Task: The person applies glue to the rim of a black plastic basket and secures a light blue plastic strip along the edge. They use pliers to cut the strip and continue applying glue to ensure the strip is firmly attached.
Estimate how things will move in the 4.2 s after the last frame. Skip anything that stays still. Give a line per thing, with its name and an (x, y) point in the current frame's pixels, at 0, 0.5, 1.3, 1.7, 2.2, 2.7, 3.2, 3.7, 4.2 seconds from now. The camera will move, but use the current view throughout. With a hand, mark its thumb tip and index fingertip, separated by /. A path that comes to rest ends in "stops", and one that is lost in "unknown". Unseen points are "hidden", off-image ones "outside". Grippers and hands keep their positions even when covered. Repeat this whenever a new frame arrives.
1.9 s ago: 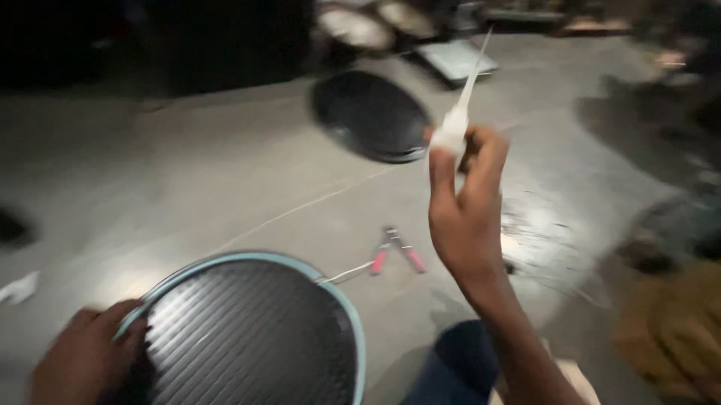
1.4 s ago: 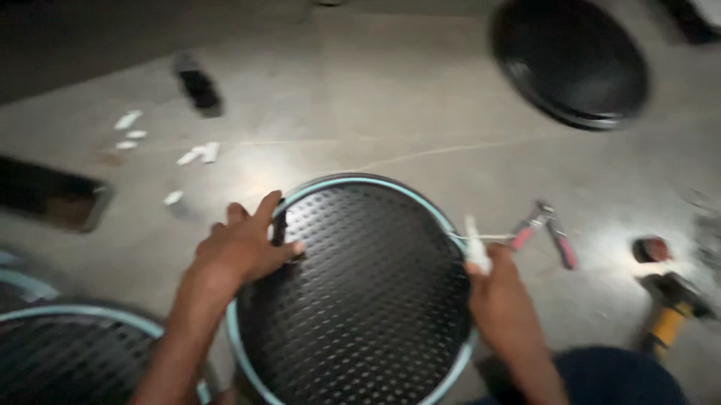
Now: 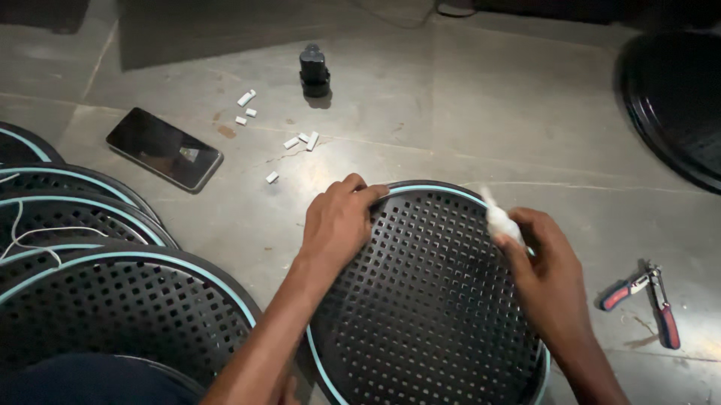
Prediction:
black perforated round basket with light blue rim strip: (428, 304) (421, 299) (423, 298) (422, 296) (422, 297) (427, 271) (428, 275) (427, 296) (427, 304)
white glue bottle with long nozzle: (502, 225) (459, 189) (449, 183) (515, 210) (568, 256) (550, 256) (556, 258) (558, 247) (560, 311)
left hand: (363, 207)/(384, 189) (361, 207)/(380, 186) (359, 206)/(379, 187) (359, 206)/(380, 184) (359, 205)/(379, 186) (357, 200)/(380, 181) (358, 200)/(381, 183) (354, 265)/(311, 237) (387, 225)/(354, 205)
right hand: (501, 233)/(507, 213) (474, 205)/(463, 178) (470, 206)/(453, 173) (517, 221)/(521, 199) (560, 267)/(582, 256) (545, 269)/(562, 253) (553, 267)/(568, 250) (555, 257)/(571, 243) (555, 314)/(564, 302)

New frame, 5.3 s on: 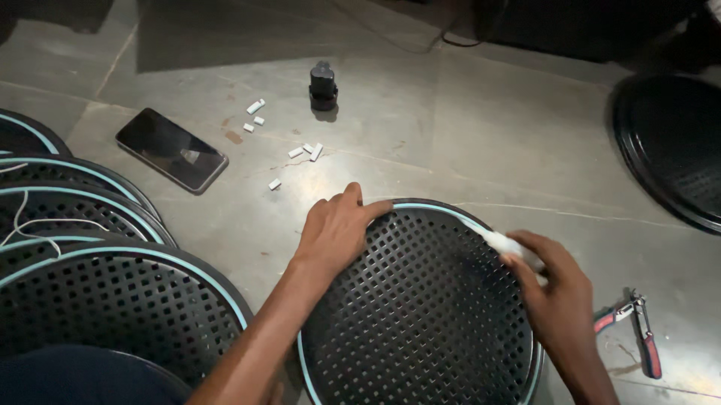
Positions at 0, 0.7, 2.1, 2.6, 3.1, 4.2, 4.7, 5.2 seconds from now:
white glue bottle with long nozzle: (510, 249) (458, 207) (537, 273) (538, 269) (533, 271) (545, 276) (539, 279) (546, 293)
left hand: (360, 221)/(388, 205) (360, 216)/(383, 199) (359, 224)/(386, 200) (366, 229)/(385, 200) (405, 234)/(409, 202) (385, 223)/(381, 185) (357, 259)/(329, 222) (348, 207)/(351, 199)
right hand: (507, 258)/(513, 234) (479, 231)/(468, 198) (535, 279)/(541, 264) (536, 277)/(542, 263) (532, 278)/(537, 263) (544, 282)/(549, 269) (539, 284)/(549, 276) (545, 302)/(558, 293)

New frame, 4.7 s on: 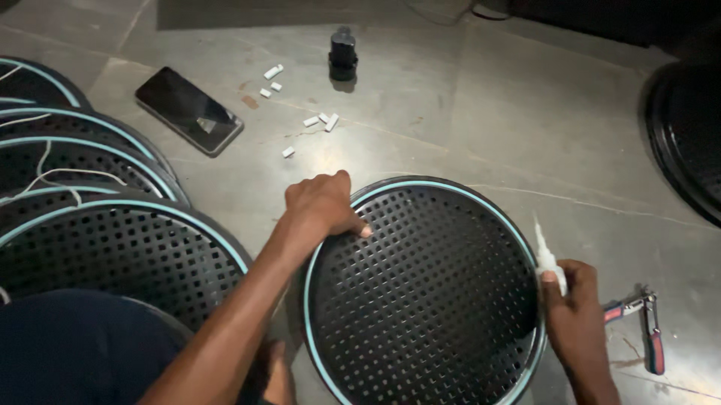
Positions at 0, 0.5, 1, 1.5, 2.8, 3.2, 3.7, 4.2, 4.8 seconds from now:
black perforated round basket with light blue rim strip: (424, 297) (412, 292) (415, 291) (407, 289) (406, 284) (407, 287) (407, 290) (412, 276) (410, 278)
white glue bottle with long nozzle: (550, 268) (555, 282) (560, 266) (467, 202) (482, 200) (571, 261) (567, 252) (563, 242) (563, 242)
left hand: (367, 235)/(342, 197) (361, 181)/(365, 175) (355, 189)/(369, 178) (352, 183)/(370, 174) (351, 188)/(367, 173) (348, 185)/(367, 173) (351, 184)/(366, 175) (359, 181)/(372, 172) (349, 174)/(364, 167)
right hand: (548, 273)/(560, 267) (553, 291)/(567, 284) (556, 274)/(572, 260) (466, 210)/(469, 188) (485, 210)/(486, 187) (565, 268)/(575, 254) (558, 255)/(582, 253) (545, 296)/(556, 289) outside

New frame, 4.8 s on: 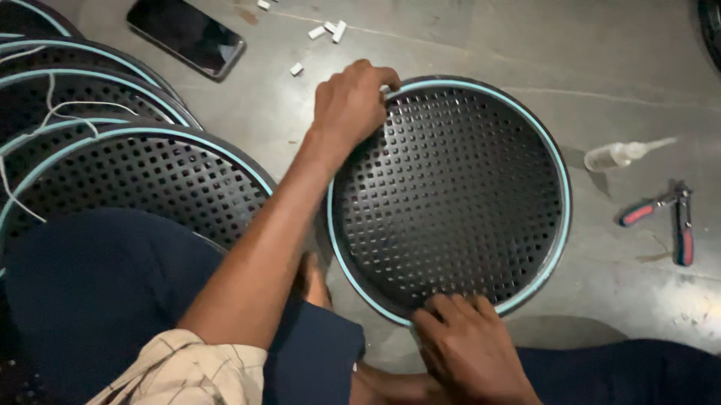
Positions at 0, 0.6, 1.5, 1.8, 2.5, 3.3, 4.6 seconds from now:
black perforated round basket with light blue rim strip: (448, 200) (451, 199) (454, 215) (437, 216) (447, 214) (440, 209) (441, 217)
white glue bottle with long nozzle: (612, 156) (612, 156) (612, 156) (612, 156) (622, 165) (492, 102) (593, 194)
left hand: (379, 94)/(394, 84) (380, 95)/(394, 87) (364, 112)/(369, 109) (402, 93)/(401, 89) (398, 97)/(413, 90) (395, 105)/(409, 92) (403, 106)/(410, 90)
right hand: (424, 342)/(422, 325) (435, 314)/(453, 287) (537, 250)/(568, 244) (582, 258)/(602, 274) (609, 160)/(610, 156) (509, 121)/(498, 82) (588, 200)/(598, 189)

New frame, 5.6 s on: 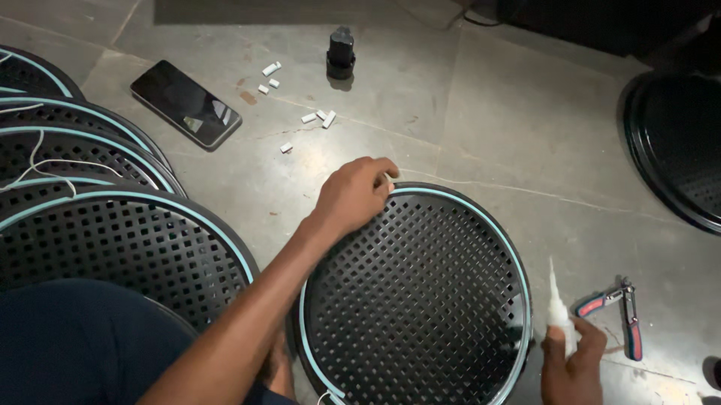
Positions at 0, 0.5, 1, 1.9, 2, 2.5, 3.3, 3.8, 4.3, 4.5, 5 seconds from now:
white glue bottle with long nozzle: (560, 323) (532, 263) (475, 208) (523, 235) (540, 255) (542, 280) (546, 311) (552, 259) (480, 216) (476, 214) (471, 212)
left hand: (390, 186)/(394, 174) (384, 190)/(403, 187) (382, 190)/(403, 183) (379, 191)/(402, 182) (380, 189)/(402, 181) (372, 229)/(354, 196) (388, 228)/(369, 200) (397, 198)/(398, 195) (387, 193)/(402, 194) stops
right hand: (552, 330)/(576, 323) (530, 270)/(539, 253) (480, 218)/(477, 195) (518, 242)/(525, 224) (532, 261)/(543, 246) (543, 285)/(552, 278) (543, 318)/(557, 311) (546, 260)/(558, 253) (491, 230)/(483, 204) (485, 229)/(477, 200) (484, 226)/(474, 199)

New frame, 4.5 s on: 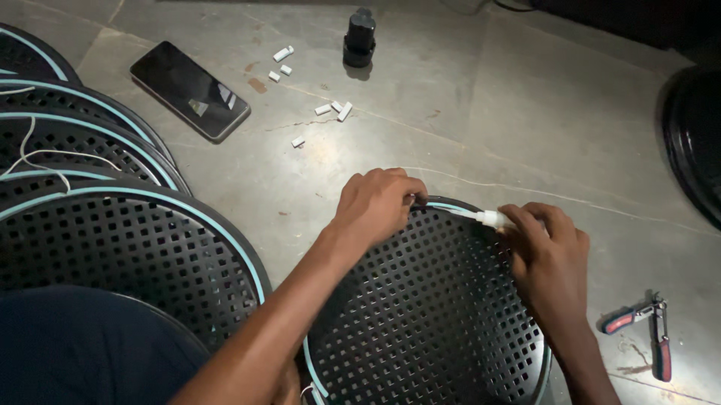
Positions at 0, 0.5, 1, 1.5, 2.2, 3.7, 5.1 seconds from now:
black perforated round basket with light blue rim strip: (426, 316) (426, 316) (430, 315) (426, 321) (446, 315) (439, 314) (436, 315)
white glue bottle with long nozzle: (499, 220) (493, 218) (532, 231) (562, 300) (590, 313) (515, 222) (577, 295)
left hand: (407, 197)/(421, 198) (407, 198)/(422, 198) (407, 196)/(421, 197) (395, 220)/(381, 193) (428, 216)/(372, 211) (407, 202)/(436, 193) (399, 214)/(422, 193)
right hand: (513, 242)/(506, 210) (512, 238)/(502, 209) (541, 245)/(543, 219) (565, 309)/(570, 300) (596, 321)/(590, 314) (527, 239)/(521, 210) (579, 300)/(583, 288)

